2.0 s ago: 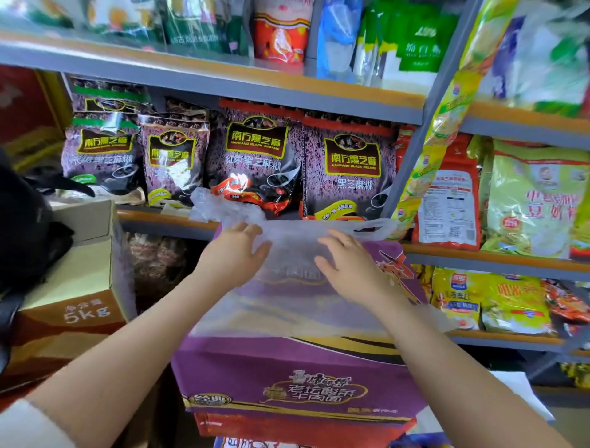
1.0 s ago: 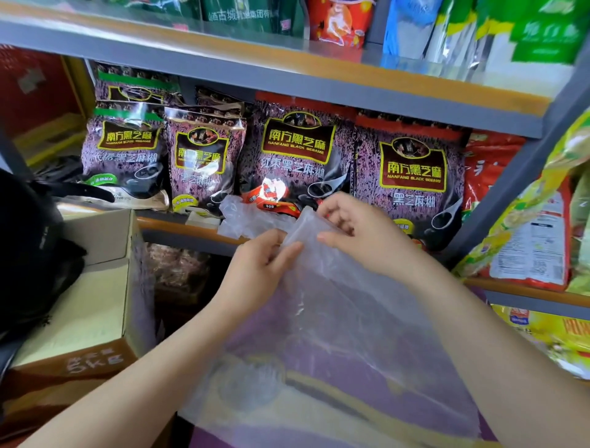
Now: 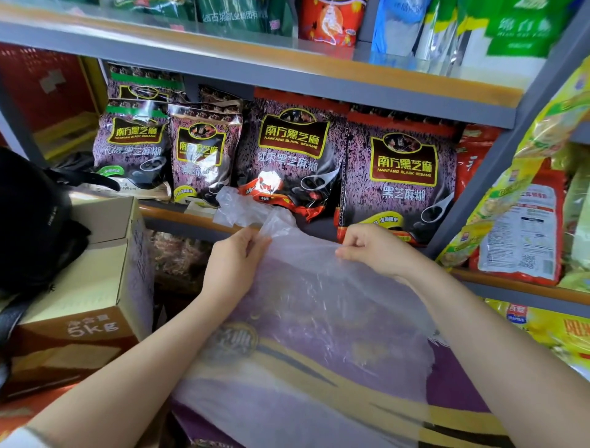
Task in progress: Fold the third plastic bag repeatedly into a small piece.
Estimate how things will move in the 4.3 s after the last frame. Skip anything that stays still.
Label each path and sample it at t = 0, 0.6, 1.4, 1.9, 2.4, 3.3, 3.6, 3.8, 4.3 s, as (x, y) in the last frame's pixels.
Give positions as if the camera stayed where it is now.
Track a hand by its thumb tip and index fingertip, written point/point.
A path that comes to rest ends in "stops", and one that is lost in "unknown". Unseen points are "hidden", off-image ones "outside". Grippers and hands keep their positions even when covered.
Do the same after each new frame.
translucent white plastic bag: (309, 333) (304, 342) (310, 353) (309, 352) (298, 343) (311, 343) (312, 348) (306, 344) (300, 344)
left hand: (265, 234)/(251, 254) (254, 249)/(242, 236) (344, 285)/(305, 237) (312, 258)/(274, 228) (405, 315)/(394, 277) (382, 294)/(372, 256) (372, 301)/(345, 252) (372, 305)/(351, 269) (448, 349)/(420, 295)
right hand: (332, 252)/(345, 256) (350, 277)/(385, 276) (396, 279)/(398, 265) (382, 308)/(395, 275) (459, 324)/(456, 325) (402, 323)/(406, 289) (454, 342)/(470, 310) (473, 333)/(479, 322) (508, 351)/(502, 332)

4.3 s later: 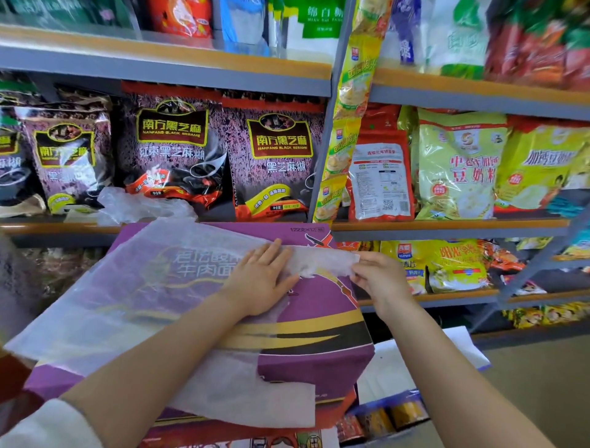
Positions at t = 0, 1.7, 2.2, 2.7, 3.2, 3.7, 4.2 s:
translucent white plastic bag: (184, 309) (211, 302) (256, 292) (241, 269) (235, 282) (249, 287) (251, 259)
left hand: (302, 277)/(291, 244) (212, 385)/(178, 385) (158, 364)/(187, 300) (153, 253)/(147, 288) (163, 281)/(151, 299) (177, 242)/(158, 235) (207, 235)/(204, 224)
right hand: (355, 269)/(349, 256) (287, 257)/(276, 238) (328, 254)/(323, 254) (300, 239)/(297, 253) (307, 252)/(314, 267) (284, 234)/(298, 241) (267, 224)/(283, 189)

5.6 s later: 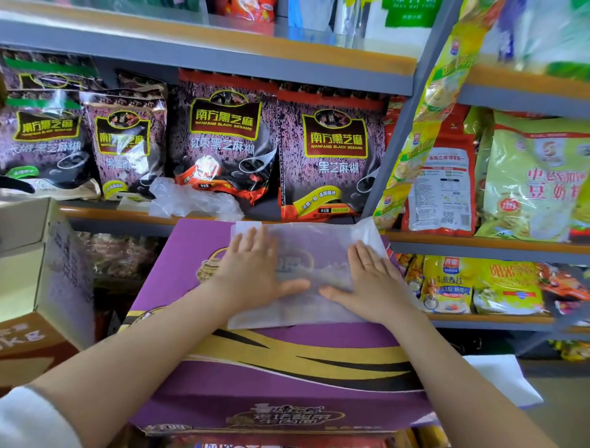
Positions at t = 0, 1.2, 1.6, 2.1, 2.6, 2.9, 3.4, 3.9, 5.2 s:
translucent white plastic bag: (312, 274) (319, 274) (321, 277) (318, 277) (318, 271) (321, 273) (353, 287) (349, 325) (300, 305)
left hand: (315, 285)/(278, 229) (247, 225)/(244, 224) (250, 219)/(250, 207) (281, 282)/(270, 237) (343, 314)/(326, 288) (386, 337)/(368, 298) (406, 334)/(404, 325) (285, 330)/(306, 331) (239, 283)/(238, 270)
right hand: (319, 285)/(349, 240) (261, 296)/(263, 257) (258, 315)/(261, 254) (288, 282)/(294, 244) (380, 259)/(384, 248) (383, 283)/(404, 294) (416, 281)/(421, 299) (412, 320)/(382, 290) (325, 265)/(333, 262)

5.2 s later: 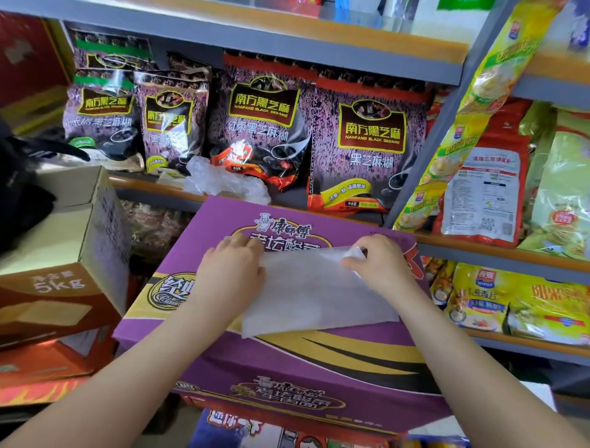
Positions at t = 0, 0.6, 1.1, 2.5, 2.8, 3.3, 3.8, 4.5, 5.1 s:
translucent white plastic bag: (313, 291) (313, 288) (299, 292) (305, 296) (314, 318) (332, 336) (324, 319) (312, 312) (322, 313)
left hand: (257, 260)/(257, 248) (305, 311)/(278, 280) (311, 331)/(275, 247) (331, 340)/(318, 307) (323, 414)/(323, 349) (295, 321)/(268, 359) (278, 297)/(278, 270) (312, 347)/(315, 265) (345, 323)/(352, 271)
right hand: (343, 255)/(352, 254) (349, 241)/(351, 242) (296, 282)/(301, 241) (322, 277)/(345, 264) (363, 308)/(349, 278) (357, 349)/(355, 337) (363, 290)/(378, 313) (326, 296)/(332, 265) (333, 304)/(345, 265)

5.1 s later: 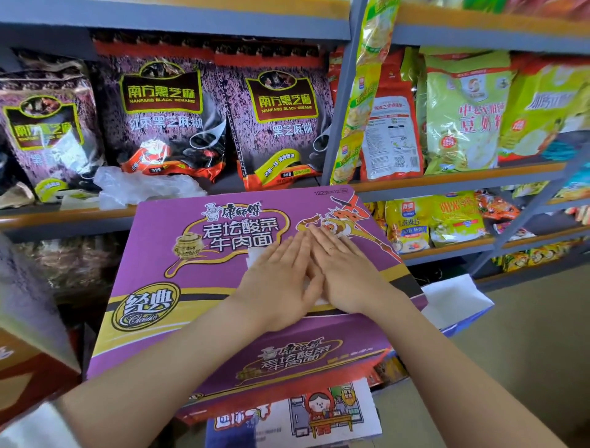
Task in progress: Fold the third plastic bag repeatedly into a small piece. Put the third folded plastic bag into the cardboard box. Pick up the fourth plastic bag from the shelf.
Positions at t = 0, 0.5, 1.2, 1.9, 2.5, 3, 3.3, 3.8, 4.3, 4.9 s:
translucent white plastic bag: (300, 272) (302, 283) (407, 299) (457, 277) (405, 330) (430, 309) hidden hidden hidden hidden
crumpled translucent plastic bag: (147, 188) (147, 188) (147, 188) (147, 188) (147, 188) (147, 188) (147, 188) (147, 188) (161, 185) (162, 118)
left hand: (324, 271)/(313, 229) (307, 321)/(287, 242) (388, 306)/(383, 301) (427, 289)/(423, 288) (390, 295)/(383, 293) (401, 274)/(396, 267) (435, 224)/(426, 217) (295, 188)/(281, 182) (148, 199)/(135, 169) (139, 104)/(123, 103)
right hand: (305, 264)/(303, 227) (318, 267)/(293, 241) (407, 307)/(384, 283) (468, 268)/(467, 274) (413, 319)/(418, 321) (423, 285)/(421, 289) (455, 233)/(451, 238) (373, 179)/(370, 189) (217, 161)/(215, 170) (181, 138)/(186, 99)

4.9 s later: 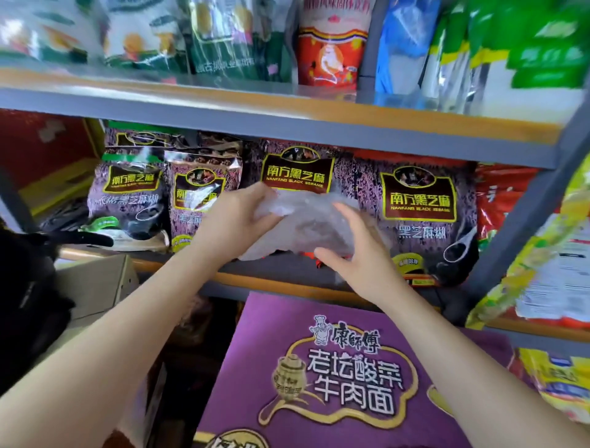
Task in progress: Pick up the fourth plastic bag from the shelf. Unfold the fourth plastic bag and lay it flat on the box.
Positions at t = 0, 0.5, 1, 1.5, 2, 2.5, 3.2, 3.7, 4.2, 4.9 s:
crumpled translucent plastic bag: (302, 224) (421, 405) (457, 434) outside outside outside outside hidden hidden outside
left hand: (287, 213)/(271, 203) (405, 332)/(391, 322) (380, 364)/(408, 372) (410, 373)/(463, 387) (356, 404)/(364, 407) (408, 368)/(408, 364) (478, 424)/(469, 423) unknown
right hand: (314, 247)/(329, 205) (381, 363)/(388, 321) (470, 331)/(464, 363) (445, 425)/(448, 406) (511, 354)/(508, 357) (430, 391)/(437, 409) outside unknown

